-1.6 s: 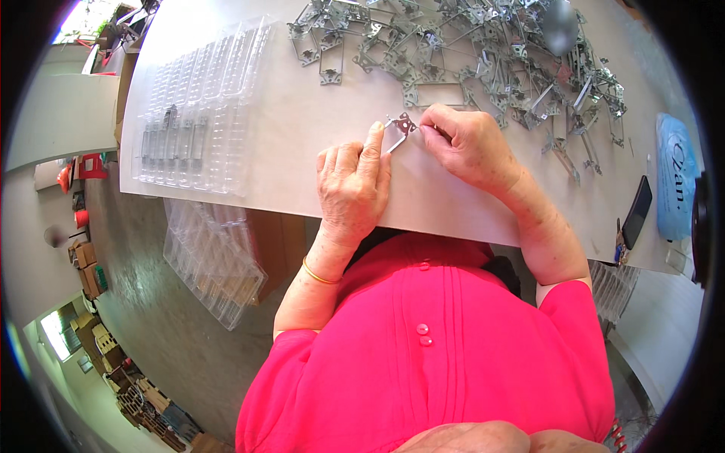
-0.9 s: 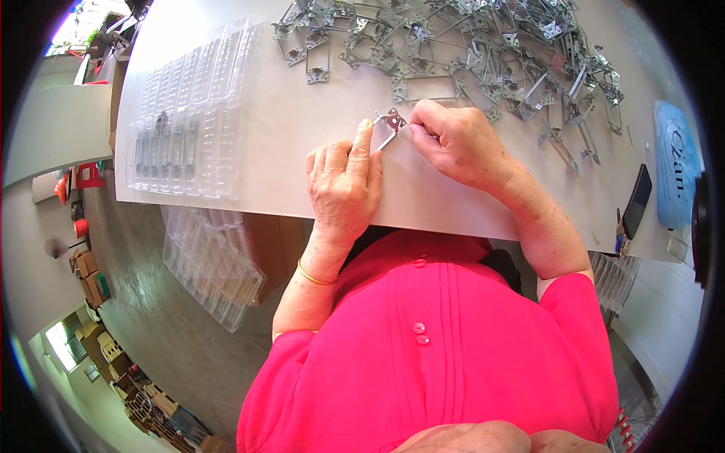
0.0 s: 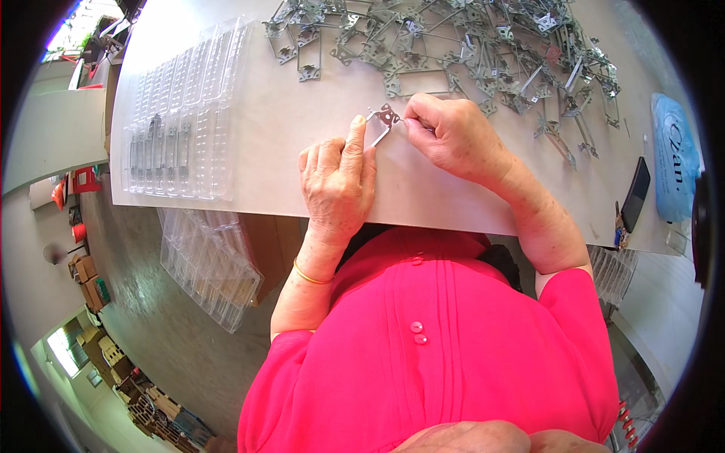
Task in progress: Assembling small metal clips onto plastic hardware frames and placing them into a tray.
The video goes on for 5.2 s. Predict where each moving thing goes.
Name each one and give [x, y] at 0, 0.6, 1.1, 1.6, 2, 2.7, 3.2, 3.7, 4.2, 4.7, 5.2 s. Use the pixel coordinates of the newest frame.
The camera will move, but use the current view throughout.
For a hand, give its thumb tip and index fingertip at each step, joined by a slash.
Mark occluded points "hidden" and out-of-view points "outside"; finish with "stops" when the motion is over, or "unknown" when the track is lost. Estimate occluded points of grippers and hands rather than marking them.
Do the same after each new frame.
rectangular metal bracket frame: [375, 128] [375, 128] [375, 128] [375, 127] [375, 127] [374, 128] [374, 127] [377, 128] [375, 143] [366, 140] [361, 134]
thin metal pin: [402, 120] [402, 121] [402, 120] [402, 121] [401, 121] [401, 121] [406, 116] [397, 93] [392, 110] [395, 101] [397, 95]

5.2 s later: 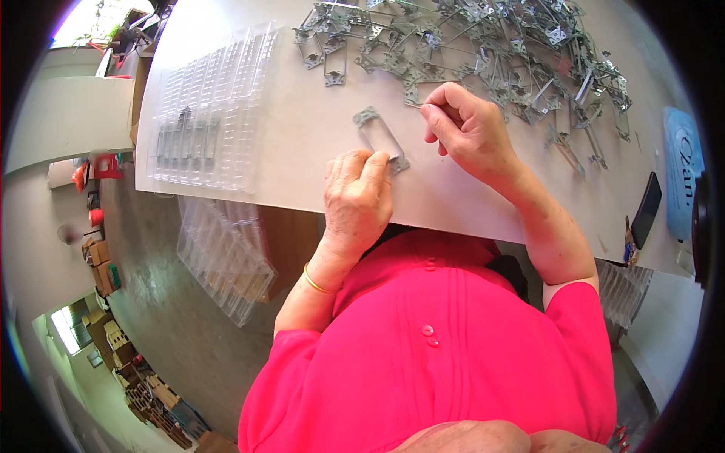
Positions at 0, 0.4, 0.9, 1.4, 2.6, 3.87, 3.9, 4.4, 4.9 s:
rectangular metal bracket frame: [381, 139] [361, 144] [366, 144] [306, 146] [235, 137] stops
thin metal pin: [415, 104] [414, 105] [420, 121] [421, 136] stops
left hand: [385, 170]/[386, 156] [359, 170]/[349, 153] [361, 169]/[357, 166] [306, 176]/[299, 173] [236, 157]/[232, 156] [198, 173]/[199, 148] [200, 173]/[202, 147] [202, 172]/[203, 147] [211, 171]/[215, 149]
right hand: [427, 110]/[428, 116] [426, 111]/[428, 116] [433, 123]/[434, 126] [432, 133]/[435, 138] stops

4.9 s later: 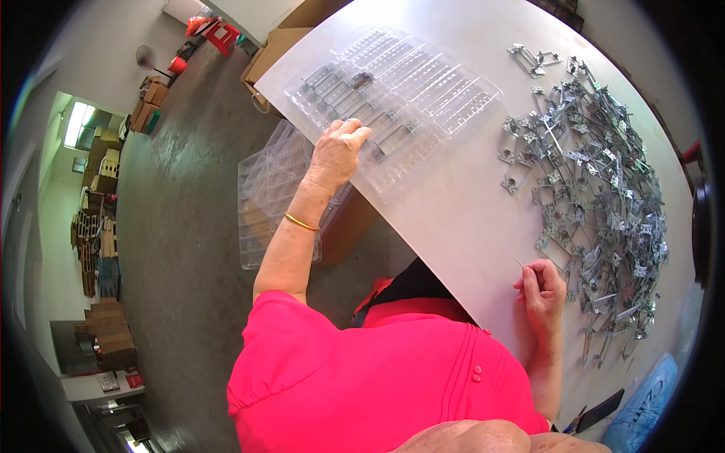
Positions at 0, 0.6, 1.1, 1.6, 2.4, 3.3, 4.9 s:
left hand: [351, 142]/[369, 128] [380, 150]/[379, 147] [382, 152]/[379, 147] [382, 152]/[377, 147] [509, 273]/[509, 256] [516, 266]/[507, 263] [512, 264]/[504, 262]
right hand: [527, 269]/[527, 272] [527, 269]/[527, 269] [526, 270]/[526, 271] [526, 269]/[526, 270] [522, 272]/[520, 271] [536, 439]/[547, 438] outside

